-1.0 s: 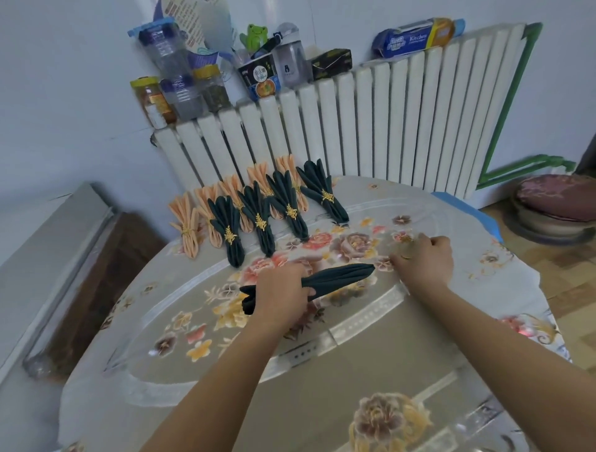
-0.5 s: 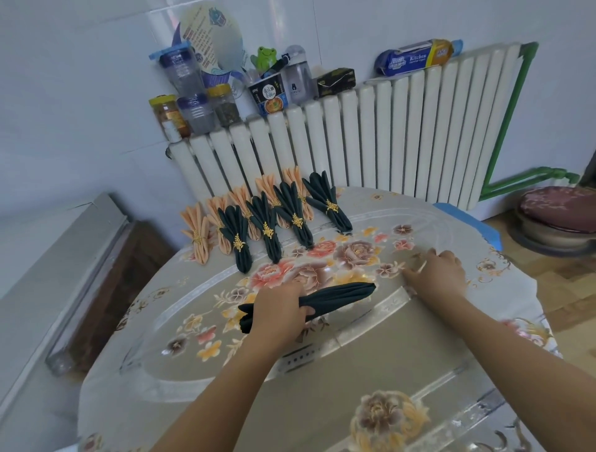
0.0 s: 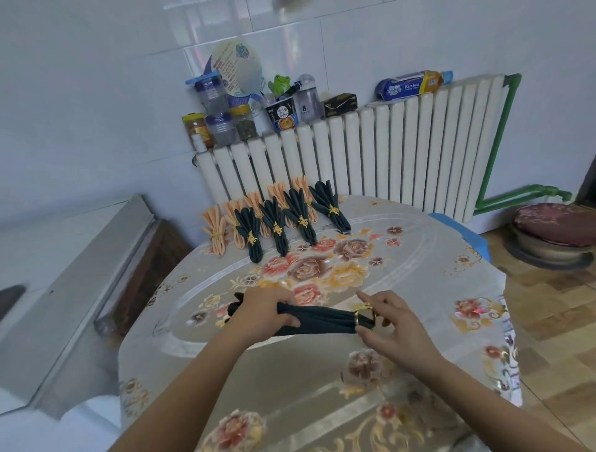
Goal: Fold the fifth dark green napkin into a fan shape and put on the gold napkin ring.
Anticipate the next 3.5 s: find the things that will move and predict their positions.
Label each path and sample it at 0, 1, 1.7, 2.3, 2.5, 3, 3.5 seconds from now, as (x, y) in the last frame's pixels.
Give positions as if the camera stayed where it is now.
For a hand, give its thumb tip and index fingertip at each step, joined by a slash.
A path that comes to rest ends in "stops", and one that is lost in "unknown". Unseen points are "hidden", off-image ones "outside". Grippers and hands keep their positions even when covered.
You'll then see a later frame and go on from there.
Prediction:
dark green folded napkin: (303, 319) (279, 356) (290, 382) (266, 355) (244, 309) (222, 251) (229, 249)
gold leaf napkin ring: (358, 317) (306, 361) (294, 387) (271, 359) (247, 314) (225, 255) (231, 254)
left hand: (300, 319)/(298, 313) (293, 356)/(290, 351) (285, 364)/(285, 378) (257, 338)/(260, 345) (236, 297)/(240, 302) (214, 251)/(218, 251) (220, 246)/(225, 252)
right hand: (355, 327)/(353, 288) (300, 368)/(293, 353) (289, 366)/(298, 380) (264, 339)/(267, 342) (242, 298)/(245, 301) (226, 244)/(222, 244) (234, 240)/(233, 242)

